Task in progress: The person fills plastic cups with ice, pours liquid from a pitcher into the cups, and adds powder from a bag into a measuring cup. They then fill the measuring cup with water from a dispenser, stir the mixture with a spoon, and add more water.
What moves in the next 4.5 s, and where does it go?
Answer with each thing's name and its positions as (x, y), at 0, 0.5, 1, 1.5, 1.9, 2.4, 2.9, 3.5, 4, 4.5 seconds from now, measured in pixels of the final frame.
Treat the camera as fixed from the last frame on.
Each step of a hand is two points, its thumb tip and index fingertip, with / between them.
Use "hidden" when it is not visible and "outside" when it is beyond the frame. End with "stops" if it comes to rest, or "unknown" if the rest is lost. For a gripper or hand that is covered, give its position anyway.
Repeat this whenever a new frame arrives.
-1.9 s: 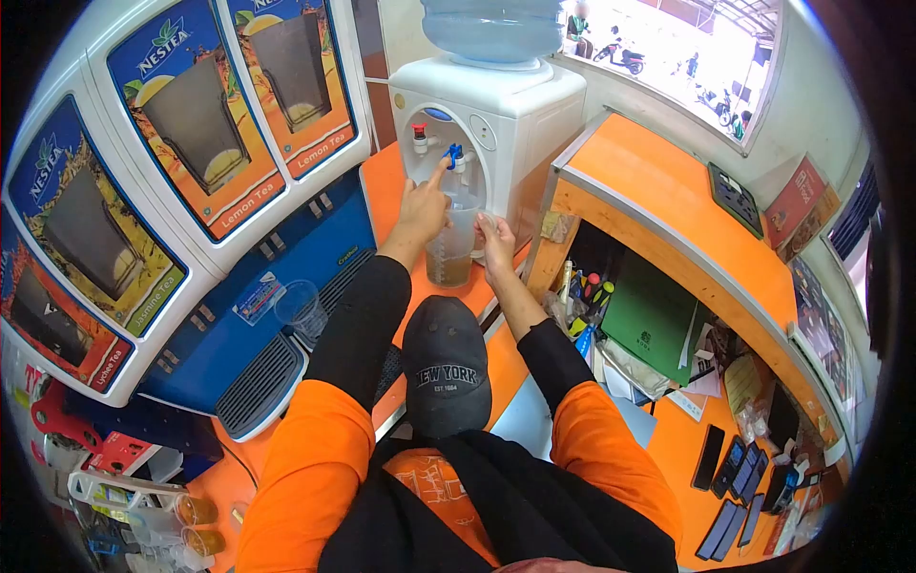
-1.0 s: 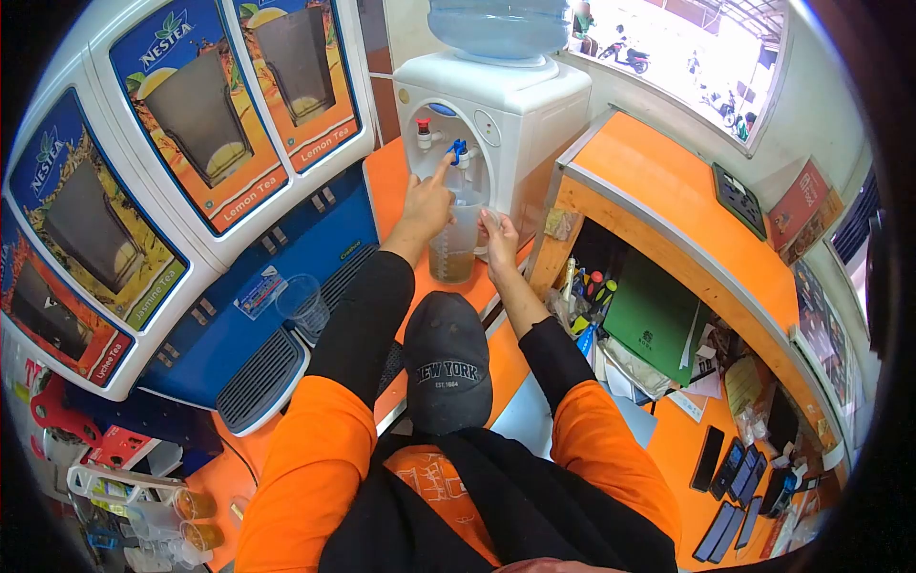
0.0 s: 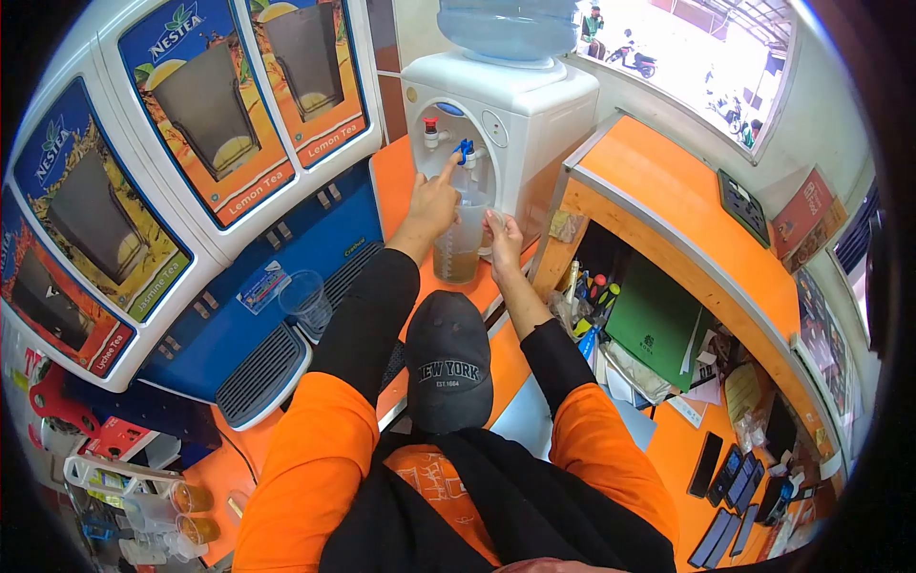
clear plastic measuring jug: (461, 239) (461, 240) (460, 240) (461, 241) (458, 235) (457, 234) (458, 234) (456, 223) (457, 212) (457, 212)
left hand: (453, 221)/(453, 209) (454, 221)/(452, 210) (454, 221)/(452, 209) (454, 222)/(452, 210) (448, 214)/(447, 206) (452, 216)/(459, 179) (450, 218)/(453, 192) (435, 196)/(446, 186) (437, 185)/(451, 172) (438, 185)/(447, 177)
right hand: (490, 212)/(489, 214) (489, 213)/(489, 215) (488, 213)/(488, 215) (489, 213)/(489, 214) (487, 210)/(487, 214) (487, 208)/(488, 212) (486, 209)/(487, 214) (486, 199)/(486, 203) (489, 187)/(489, 192) (489, 187)/(490, 193)

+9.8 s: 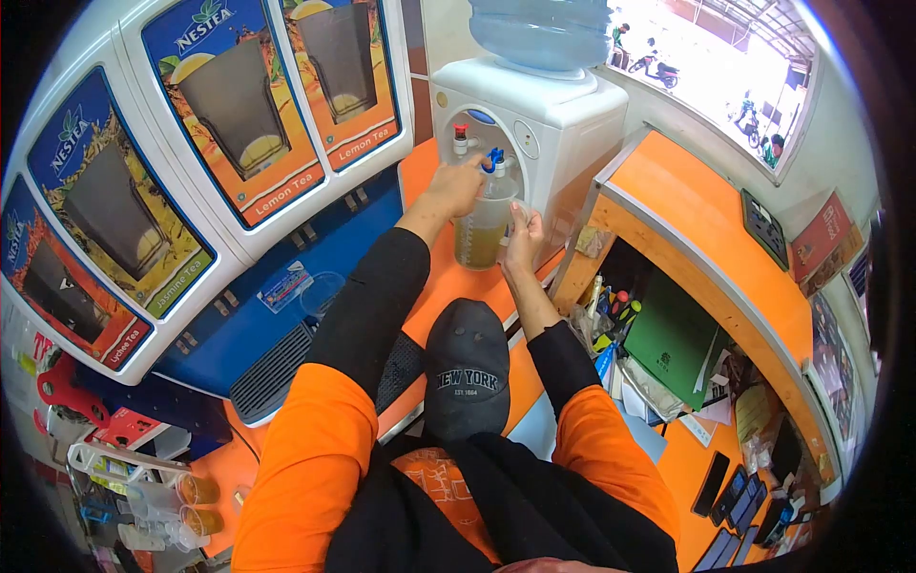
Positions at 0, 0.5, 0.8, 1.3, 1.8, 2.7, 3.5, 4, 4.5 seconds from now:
left hand: (467, 195)/(471, 195) (470, 197)/(471, 196) (469, 195)/(473, 195) (469, 196)/(472, 196) (469, 196)/(472, 196) (468, 196)/(471, 197) (467, 200)/(472, 200) (466, 202)/(473, 200) (469, 206)/(472, 177)

